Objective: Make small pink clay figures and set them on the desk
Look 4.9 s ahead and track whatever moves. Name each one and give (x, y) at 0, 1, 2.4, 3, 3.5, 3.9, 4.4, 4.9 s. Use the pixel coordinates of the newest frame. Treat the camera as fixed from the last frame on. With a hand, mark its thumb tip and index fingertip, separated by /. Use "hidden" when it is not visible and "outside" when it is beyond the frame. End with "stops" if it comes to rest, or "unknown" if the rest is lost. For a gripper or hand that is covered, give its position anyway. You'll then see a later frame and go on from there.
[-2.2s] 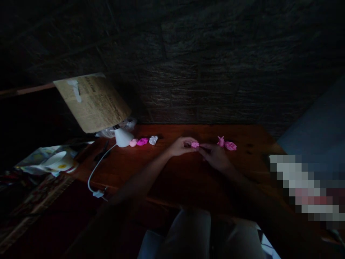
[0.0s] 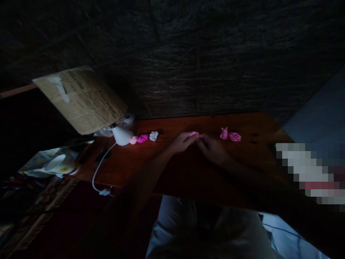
pink clay lump: (194, 135) (196, 142) (178, 125) (186, 135) (189, 134) hidden hidden hidden
small pink clay piece: hidden hidden (201, 139) (198, 141) (198, 140) (199, 139) (200, 138) (199, 132)
left hand: (198, 134)/(192, 142) (198, 135)/(195, 146) (180, 119)/(180, 128) (190, 136)/(185, 141) (199, 133)/(200, 131) (206, 145)/(209, 136) (201, 138)/(205, 135) (200, 133)/(202, 133)
right hand: (195, 140)/(192, 142) (196, 136)/(202, 152) (199, 137)/(199, 145) (196, 143)/(193, 144) (195, 141)/(197, 148) (196, 141)/(194, 140) (199, 137)/(199, 134) (199, 135)/(196, 133)

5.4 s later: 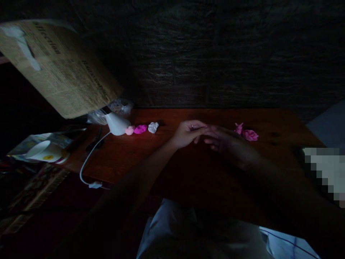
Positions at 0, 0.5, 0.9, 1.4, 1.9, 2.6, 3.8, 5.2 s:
left hand: (211, 129)/(209, 129) (210, 129)/(212, 121) (211, 129)/(211, 122) (210, 125)/(217, 119) (212, 124)/(216, 125) (212, 128)/(212, 130) (212, 127)/(206, 126) (213, 124)/(211, 132)
right hand: (208, 128)/(206, 129) (208, 129)/(207, 127) (209, 128)/(207, 127) (209, 128)/(207, 132) (209, 129)/(207, 133) (206, 131)/(204, 140) (209, 127)/(211, 135) (210, 129)/(208, 130)

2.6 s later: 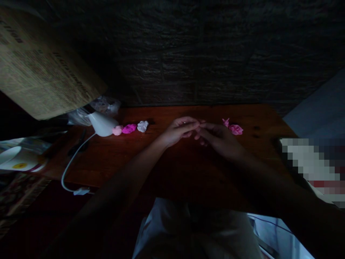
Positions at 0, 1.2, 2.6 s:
right hand: (194, 128)/(193, 136) (197, 124)/(199, 131) (198, 126)/(197, 126)

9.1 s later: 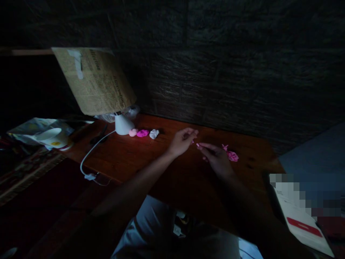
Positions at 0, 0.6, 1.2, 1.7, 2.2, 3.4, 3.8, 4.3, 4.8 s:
left hand: (199, 131)/(197, 135) (204, 143)/(205, 138) (203, 147)/(202, 140) (203, 142)/(206, 141) (203, 143)/(204, 139) (203, 143)/(203, 139) (202, 142)/(202, 138) (202, 142)/(203, 138) (202, 144)/(201, 141)

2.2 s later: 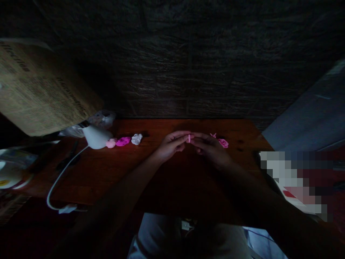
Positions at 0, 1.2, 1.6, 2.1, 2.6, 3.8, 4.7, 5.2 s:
right hand: (189, 141)/(187, 137) (189, 142)/(188, 137) (190, 140)/(186, 137) (190, 140)/(186, 143) (188, 143)/(185, 145) (187, 144)/(185, 148) (189, 143)/(186, 148) (190, 143)/(188, 147)

